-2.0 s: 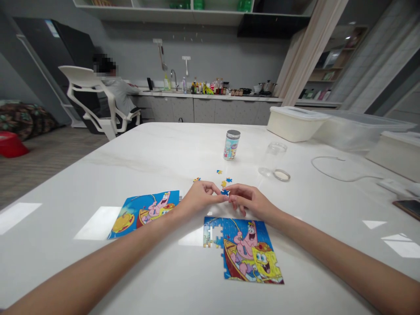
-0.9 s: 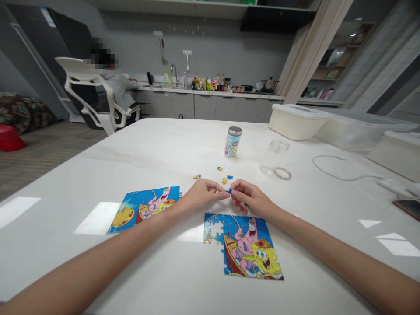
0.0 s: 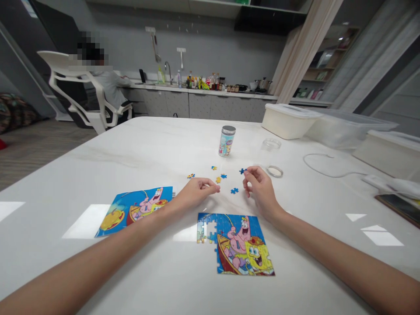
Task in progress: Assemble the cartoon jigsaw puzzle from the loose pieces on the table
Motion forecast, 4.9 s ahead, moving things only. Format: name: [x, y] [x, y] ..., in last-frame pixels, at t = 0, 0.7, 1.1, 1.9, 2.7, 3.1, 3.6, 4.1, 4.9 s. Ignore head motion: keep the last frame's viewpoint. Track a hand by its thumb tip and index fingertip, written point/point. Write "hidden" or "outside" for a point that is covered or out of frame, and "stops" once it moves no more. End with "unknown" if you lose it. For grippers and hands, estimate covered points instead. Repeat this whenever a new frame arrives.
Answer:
blue jigsaw piece: [242, 171] [234, 182] [235, 184] [238, 185] hidden hidden hidden hidden hidden
left hand: [222, 187]/[218, 194] [220, 192]/[193, 189] [161, 265]/[177, 225] [188, 188]/[190, 196] [192, 189]/[197, 190] [192, 190]/[200, 191] [184, 179]/[186, 179] [190, 178]/[189, 179] [187, 179]/[188, 177]
right hand: [242, 172]/[245, 174] [236, 180]/[235, 181] [238, 181]/[236, 181] [237, 189]/[232, 188] [232, 188]/[229, 187] [232, 188]/[230, 188] stops

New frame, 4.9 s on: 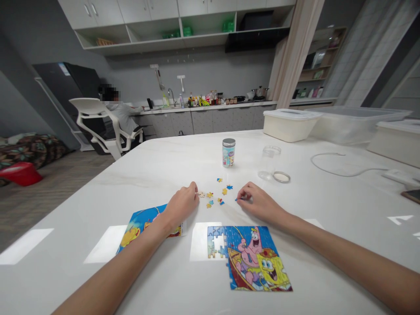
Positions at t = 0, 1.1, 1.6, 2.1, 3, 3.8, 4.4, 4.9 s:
yellow, red and blue jigsaw piece: [201, 193] [204, 194] [203, 195] [204, 195] [229, 204] stops
left hand: [194, 194]/[195, 192] [199, 195]/[198, 196] [200, 197]/[200, 196] [203, 196]/[203, 197] [234, 209]/[228, 214] [216, 249]/[202, 234] [212, 248]/[211, 231] [210, 239]/[214, 230]
right hand: [240, 200]/[238, 202] [240, 200]/[238, 202] [240, 200]/[238, 202] [240, 199]/[239, 201] [234, 210]/[226, 202] stops

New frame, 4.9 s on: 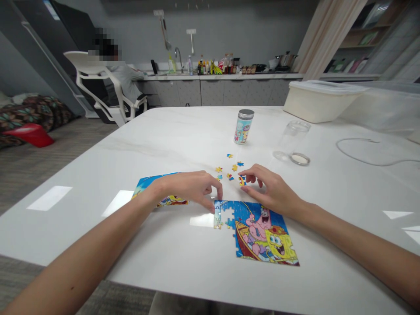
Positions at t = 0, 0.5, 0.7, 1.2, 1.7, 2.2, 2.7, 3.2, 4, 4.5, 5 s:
blue jigsaw piece: hidden hidden hidden hidden hidden hidden [252, 175] [252, 175] [252, 175] [254, 169] [256, 167]
yellow, red and blue jigsaw piece: [242, 180] [242, 180] [242, 180] [242, 180] [242, 180] [245, 176] [252, 182] [249, 185] [260, 168] hidden hidden
left hand: [217, 211]/[221, 202] [217, 207]/[219, 203] [218, 214]/[221, 200] [219, 221]/[220, 201] [220, 217]/[218, 200] [218, 219]/[218, 201] [218, 197]/[209, 197] [218, 190]/[205, 194] stops
right hand: [243, 187]/[238, 177] [243, 188]/[238, 178] [243, 188]/[238, 178] [242, 188]/[238, 178] [242, 188]/[238, 179] [244, 183]/[242, 174] [250, 174]/[250, 177] [256, 182]/[249, 177] [261, 164]/[259, 165] [254, 173]/[250, 170] [256, 171]/[257, 171]

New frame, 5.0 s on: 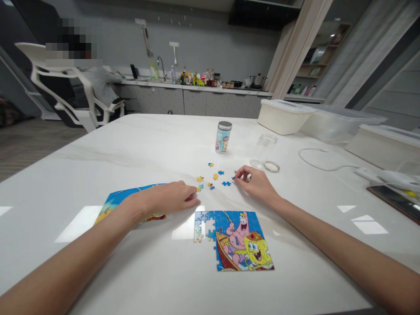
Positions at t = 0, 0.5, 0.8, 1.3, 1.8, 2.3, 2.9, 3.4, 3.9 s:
blue jigsaw piece: [234, 178] [212, 193] [197, 212] [197, 224] stops
left hand: [199, 200]/[187, 206] [204, 226]/[188, 210] [201, 233]/[188, 211] stops
right hand: [236, 179]/[237, 179] [220, 190]/[218, 192] [207, 207]/[204, 209] [209, 220]/[205, 224] [210, 220]/[207, 225] [210, 222]/[205, 223] [209, 220]/[205, 222] [214, 234]/[212, 241] [213, 234]/[212, 237]

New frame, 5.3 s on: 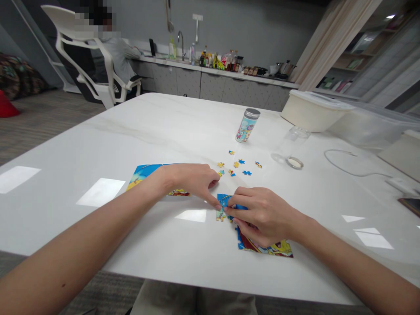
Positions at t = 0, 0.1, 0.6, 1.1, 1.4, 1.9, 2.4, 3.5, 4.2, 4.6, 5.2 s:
blue jigsaw piece: [247, 172] [247, 172] [247, 172] [247, 172] [247, 172] [247, 172] [247, 172] [247, 172] [246, 174] [239, 187] [233, 200]
left hand: [220, 209]/[209, 193] [220, 209]/[209, 193] [222, 211]/[209, 193] [222, 211]/[209, 193] [224, 211]/[208, 193] [225, 212]/[208, 192] [225, 210]/[209, 193] [221, 194]/[205, 191] [221, 195]/[205, 191] [222, 196]/[205, 191] [224, 205]/[206, 191]
right hand: [235, 219]/[228, 219] [235, 219]/[227, 219] [237, 217]/[226, 219] [235, 215]/[225, 218] [235, 210]/[225, 214] [238, 207]/[235, 215] [244, 186]/[235, 192] [265, 164]/[258, 160] [251, 176]/[248, 175] [240, 188]/[233, 188] [234, 201]/[232, 202]

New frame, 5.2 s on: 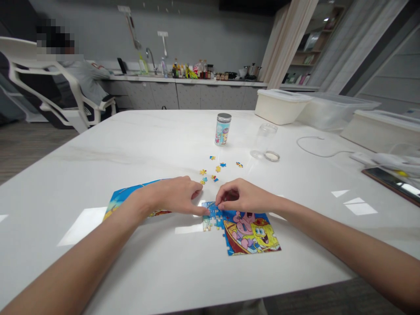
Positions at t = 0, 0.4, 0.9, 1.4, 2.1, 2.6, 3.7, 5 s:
left hand: [210, 215]/[191, 203] [210, 219]/[192, 203] [208, 219]/[192, 204] [209, 219]/[192, 203] [208, 219]/[192, 203] [205, 219]/[192, 205] [207, 216]/[192, 204] [197, 177]/[198, 169]
right hand: [219, 208]/[216, 210] [219, 211]/[216, 212] [221, 211]/[217, 211] [222, 211]/[216, 211] [218, 209]/[216, 208] [222, 209]/[217, 206] [219, 194]/[217, 194] [240, 171]/[233, 166]

